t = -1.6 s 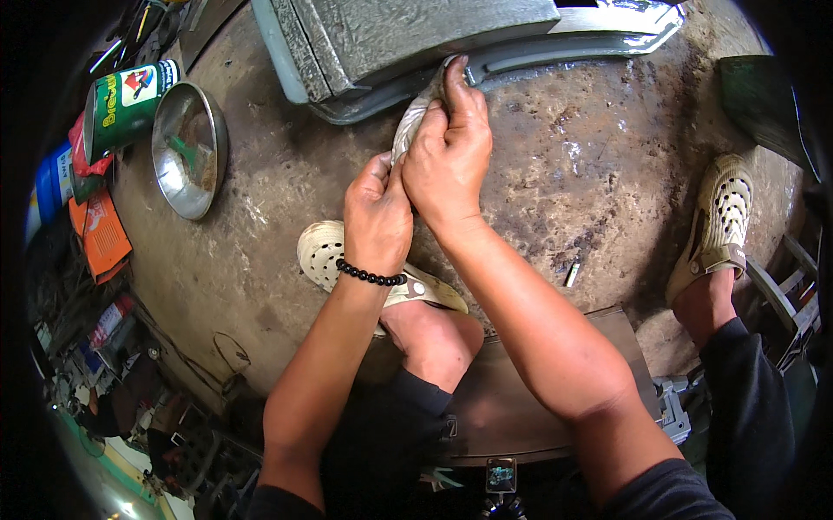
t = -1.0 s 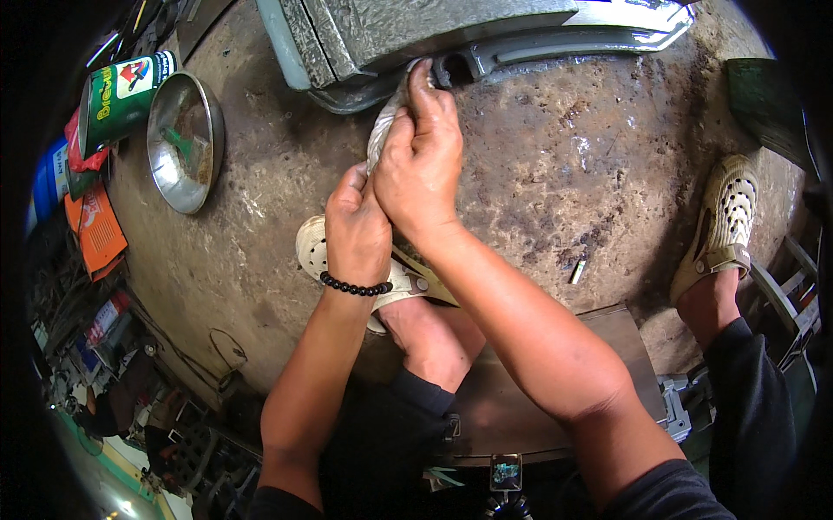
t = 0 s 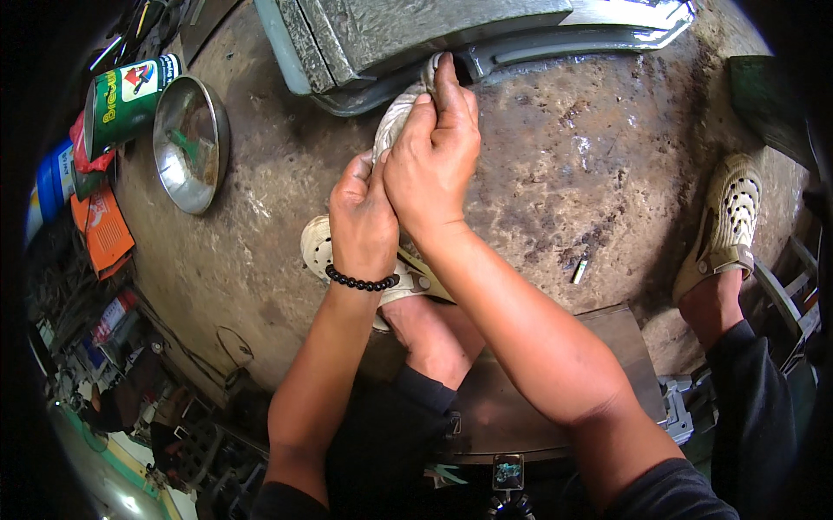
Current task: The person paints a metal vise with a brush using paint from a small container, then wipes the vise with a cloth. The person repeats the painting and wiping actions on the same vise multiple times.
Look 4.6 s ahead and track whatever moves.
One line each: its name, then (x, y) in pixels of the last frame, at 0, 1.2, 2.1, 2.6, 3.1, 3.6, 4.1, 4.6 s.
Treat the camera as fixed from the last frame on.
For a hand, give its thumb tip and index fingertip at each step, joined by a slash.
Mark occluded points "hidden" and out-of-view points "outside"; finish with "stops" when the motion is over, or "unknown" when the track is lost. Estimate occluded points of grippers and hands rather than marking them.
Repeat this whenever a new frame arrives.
dirty white cloth: (396, 118) (455, 107) (421, 93) (409, 96) (381, 107) (415, 98) (366, 107) (432, 252)
left hand: (384, 155)/(401, 151) (428, 157)/(447, 167) (407, 145)/(411, 124) (405, 156)/(401, 138) (406, 175)/(408, 162) (409, 162)/(423, 153) (388, 183)/(396, 170) (421, 268)/(428, 260)
right hand: (424, 105)/(441, 59) (479, 101)/(489, 68) (446, 89)/(463, 47) (429, 97)/(452, 46) (400, 133)/(388, 92) (431, 99)/(434, 67) (384, 133)/(375, 100) (406, 191)/(396, 170)

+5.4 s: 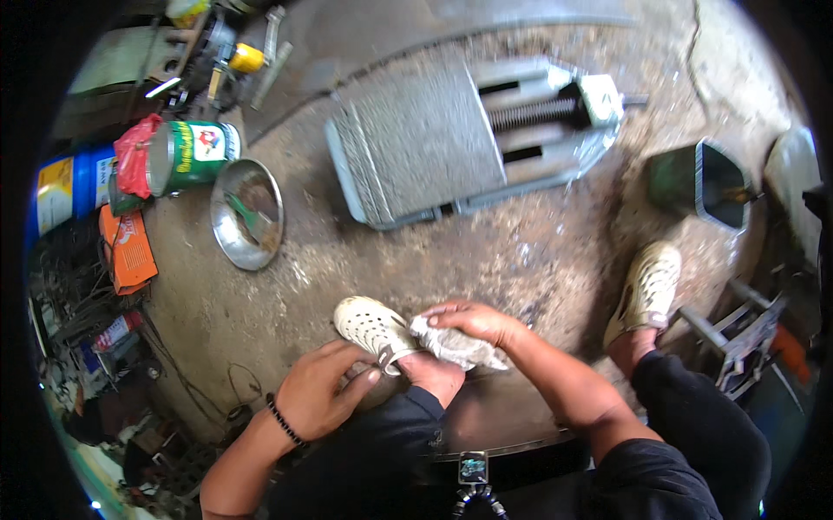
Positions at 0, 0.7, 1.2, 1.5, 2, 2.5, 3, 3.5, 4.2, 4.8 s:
left hand: (385, 376)/(377, 362) (379, 491)/(358, 428) (386, 425)/(359, 373) (348, 463)/(322, 406) unknown

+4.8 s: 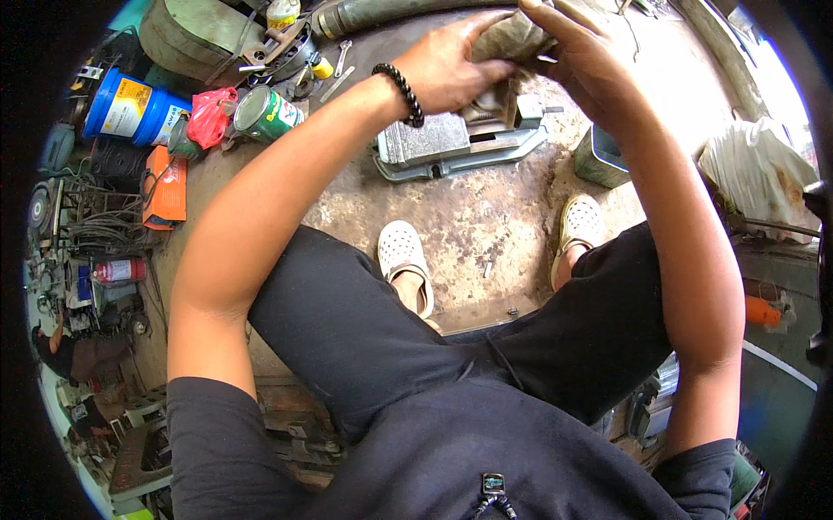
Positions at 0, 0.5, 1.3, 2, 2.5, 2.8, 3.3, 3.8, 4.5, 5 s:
dirty white cloth: (512, 45) (438, 51) (430, 118) stops
green square paint container: (600, 159) (600, 159) (600, 159) (600, 159) (600, 159) (600, 159) (616, 158) (622, 165) (625, 162) (618, 160)
paintbrush with yellow and black handle: (638, 155) (638, 155) (638, 155) (631, 154) (627, 138) (651, 146) (663, 154) (672, 165) (676, 168) (661, 166)
left hand: (503, 66)/(501, 24) (432, 74)/(420, 46) (407, 83)/(414, 53) (321, 198)/(321, 170) (459, 216)/(473, 178) (570, 184)/(568, 113) (593, 175)/(600, 120) (597, 184)/(605, 126) (601, 182)/(607, 118) (600, 185)/(592, 116)
right hand: (541, 12)/(542, 7) (621, 20)/(625, 17) (628, 44)/(624, 46) (634, 160)/(642, 154) (626, 149)/(629, 145) (666, 153)/(665, 156) (681, 163)/(678, 164) (690, 175)/(688, 177) (695, 179)/(693, 179) (679, 184)/(676, 181)

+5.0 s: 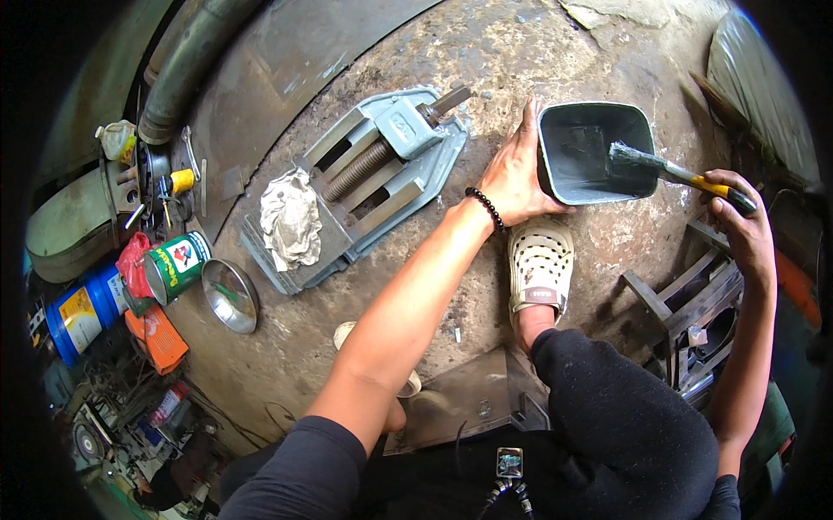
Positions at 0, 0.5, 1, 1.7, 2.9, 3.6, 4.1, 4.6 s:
green square paint container: (596, 153) (595, 154) (596, 154) (611, 154) (615, 152) (609, 154) (599, 158) (588, 158)
paintbrush with yellow and black handle: (681, 174) (677, 171) (688, 171) (712, 172) (719, 174) (718, 173) (699, 174) (693, 184)
left hand: (571, 212)/(524, 90) (565, 210)/(535, 101) (564, 209)/(532, 102) (586, 207)/(554, 109) (588, 205)/(557, 109) (582, 206)/(547, 108) (569, 212)/(535, 106) (560, 217)/(524, 108)
right hand: (711, 199)/(705, 179) (704, 188)/(700, 174) (718, 189)/(712, 177) (742, 186)/(735, 170) (749, 188)/(744, 176) (745, 193)/(739, 179) (725, 192)/(722, 179) (729, 208)/(726, 167)

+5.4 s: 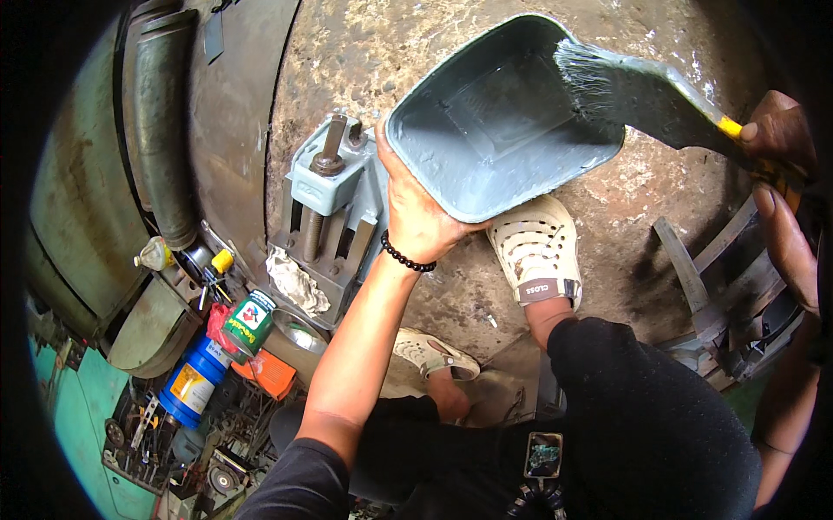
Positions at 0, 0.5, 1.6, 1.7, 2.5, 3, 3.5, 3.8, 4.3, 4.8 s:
paintbrush with yellow and black handle: (696, 114) (690, 102) (706, 38) (712, 44) (697, 62) (703, 46) (680, 87) (721, 87) (695, 82) (709, 80)
left hand: (503, 216)/(390, 114) (499, 204)/(410, 107) (512, 198)/(403, 94) (514, 197)/(404, 92) (522, 189)/(416, 95) (527, 186)/(417, 91) (527, 190)/(415, 95) (526, 192)/(417, 94) (522, 198)/(423, 96) (517, 193)/(399, 98)
right hand: (742, 203)/(720, 150) (742, 165)/(717, 122) unknown

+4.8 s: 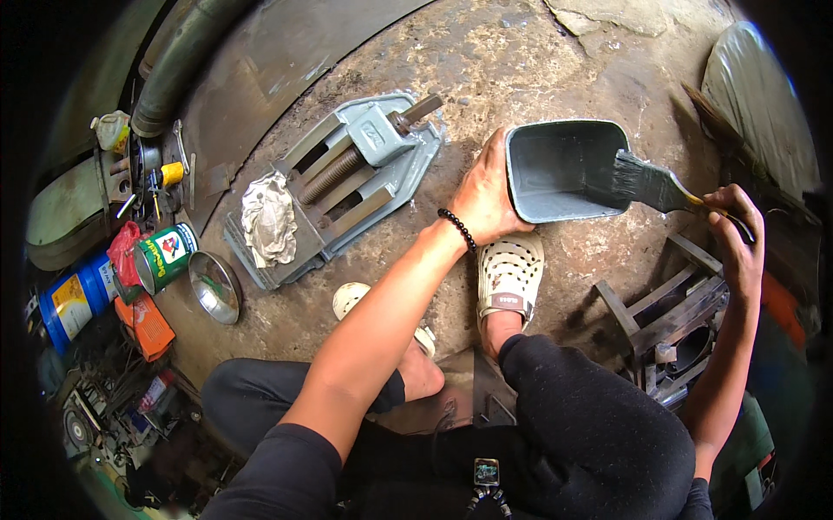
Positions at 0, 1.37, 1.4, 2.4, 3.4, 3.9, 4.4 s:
green square paint container: (568, 170) (627, 179) stops
paintbrush with yellow and black handle: (681, 196) (704, 221) (702, 217) (678, 187) hidden hidden hidden
left hand: (533, 220)/(504, 116) (367, 303)/(374, 242) (353, 314)/(354, 252) (321, 370)/(298, 330) (270, 421)/(264, 409) (201, 406)/(188, 382) (191, 433)/(192, 419)
right hand: (722, 221)/(721, 196) (723, 261)/(716, 246) (715, 256)/(708, 242) (677, 211)/(660, 215) (754, 140)/(728, 135) (234, 359)/(217, 257) (326, 330)/(365, 313)

